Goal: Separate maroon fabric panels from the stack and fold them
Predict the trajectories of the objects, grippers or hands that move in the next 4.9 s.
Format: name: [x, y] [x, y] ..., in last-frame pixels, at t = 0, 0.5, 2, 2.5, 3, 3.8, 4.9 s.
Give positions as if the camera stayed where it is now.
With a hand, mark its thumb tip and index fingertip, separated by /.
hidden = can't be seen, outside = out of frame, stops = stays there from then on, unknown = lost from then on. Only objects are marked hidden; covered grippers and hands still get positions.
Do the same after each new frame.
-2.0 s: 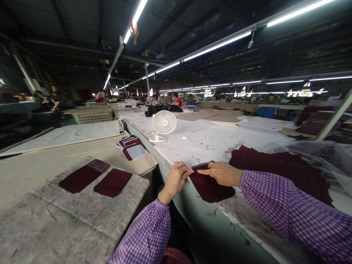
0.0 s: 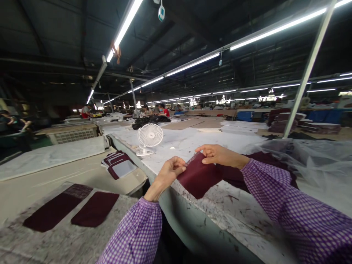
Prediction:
maroon fabric panel: [199, 176] [199, 197] [205, 196] [205, 196] [202, 196] stops
left hand: [186, 167]/[184, 164] [180, 171]/[183, 173] [195, 179]/[203, 180] [194, 179]/[202, 180] [185, 180]/[188, 186] [178, 180]/[181, 180] [175, 181]/[178, 185]
right hand: [202, 162]/[195, 153] [204, 183]/[198, 175] [204, 177]/[203, 179] [205, 174]/[200, 176] [207, 179]/[198, 181] [202, 180]/[188, 182] [198, 181]/[182, 183]

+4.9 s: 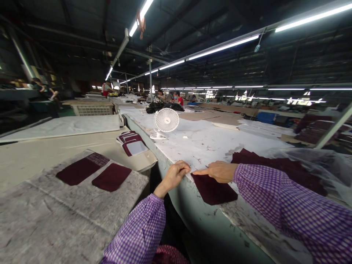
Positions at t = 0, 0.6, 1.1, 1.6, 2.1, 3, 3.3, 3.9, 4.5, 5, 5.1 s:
stack of maroon fabric panels: [83, 168] [83, 168] [83, 168] [83, 168] [88, 163] [87, 164] [84, 166] [88, 167] [85, 168] [75, 155] [73, 145]
left hand: [189, 169]/[191, 173] [193, 172]/[193, 172] [166, 165]/[167, 163] [94, 169]/[92, 168] [95, 161]/[93, 156] [94, 152]/[97, 152] [88, 154]/[94, 151] [92, 154]/[90, 154] [82, 158]/[89, 152] [63, 149]/[70, 140] [61, 141]/[65, 131]
right hand: [212, 174]/[195, 172] [209, 175]/[206, 172] unknown

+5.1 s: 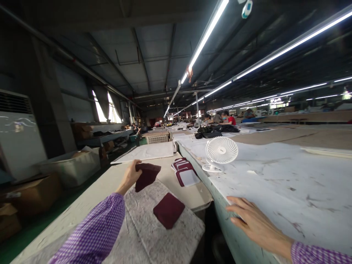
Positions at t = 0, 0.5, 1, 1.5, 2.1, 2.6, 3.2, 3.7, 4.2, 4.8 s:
stack of maroon fabric panels: [146, 176] [235, 229] outside outside stops
left hand: [141, 172]/[143, 164] [210, 206]/[207, 189] [258, 235]/[250, 224] [285, 261]/outside outside outside outside/[315, 258] outside/[296, 246] outside outside
right hand: [233, 216]/[227, 211] [246, 212]/[240, 187] outside/[333, 236] outside outside outside outside outside unknown

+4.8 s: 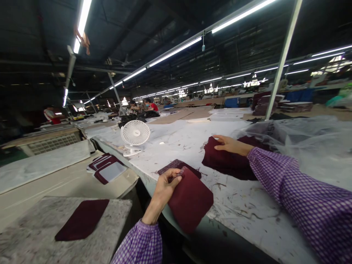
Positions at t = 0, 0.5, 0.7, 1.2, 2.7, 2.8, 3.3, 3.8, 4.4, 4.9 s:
maroon fabric panel: [190, 199] [194, 196] [195, 196] [194, 196] [194, 199] [194, 198] [195, 200] [202, 196] stops
left hand: [182, 177]/[182, 174] [186, 175]/[188, 172] [185, 178]/[187, 173] [186, 178]/[187, 174] [186, 178]/[188, 176] [185, 178]/[188, 175] [178, 175]/[178, 170] [193, 174]/[197, 173] [194, 175]/[198, 175] [194, 175]/[199, 179]
right hand: [217, 146]/[213, 136] [208, 152]/[206, 144] [213, 159]/[211, 146] [209, 152]/[211, 142] [238, 159]/[227, 154] [234, 161]/[225, 156] [195, 181]/[190, 177] [203, 171]/[199, 171] [204, 171]/[202, 174] [203, 175]/[202, 177]

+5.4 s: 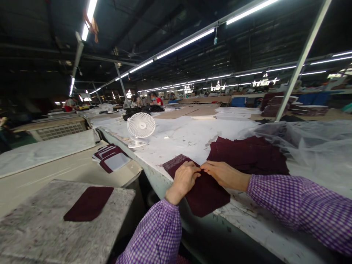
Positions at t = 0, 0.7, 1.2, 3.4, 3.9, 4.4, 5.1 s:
maroon fabric panel: hidden hidden hidden [180, 167] [174, 167] [160, 167] [200, 182]
left hand: [197, 173]/[201, 173] [187, 175]/[191, 179] [180, 175]/[184, 179] [183, 173]/[187, 177] [167, 161]/[168, 163] [172, 167]/[174, 167] [192, 165]/[195, 165]
right hand: [207, 171]/[201, 173] [209, 175]/[192, 175] [206, 175]/[190, 176] [199, 158]/[188, 155] [188, 168]/[184, 164] [189, 157]/[188, 163] [202, 164]/[195, 159]

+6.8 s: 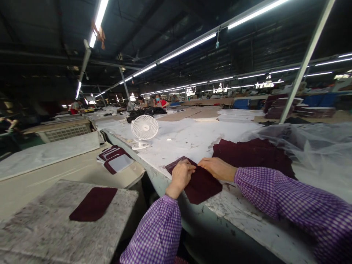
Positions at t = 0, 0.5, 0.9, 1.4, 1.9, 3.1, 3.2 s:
maroon fabric panel: [202, 185] [201, 185] [201, 184] [201, 185] [201, 185] [228, 151] [234, 154]
left hand: [191, 169]/[197, 170] [182, 172]/[188, 173] [181, 173]/[185, 172] [174, 171]/[178, 172] [174, 175]/[179, 177] [180, 174]/[181, 171] [194, 177]/[190, 174]

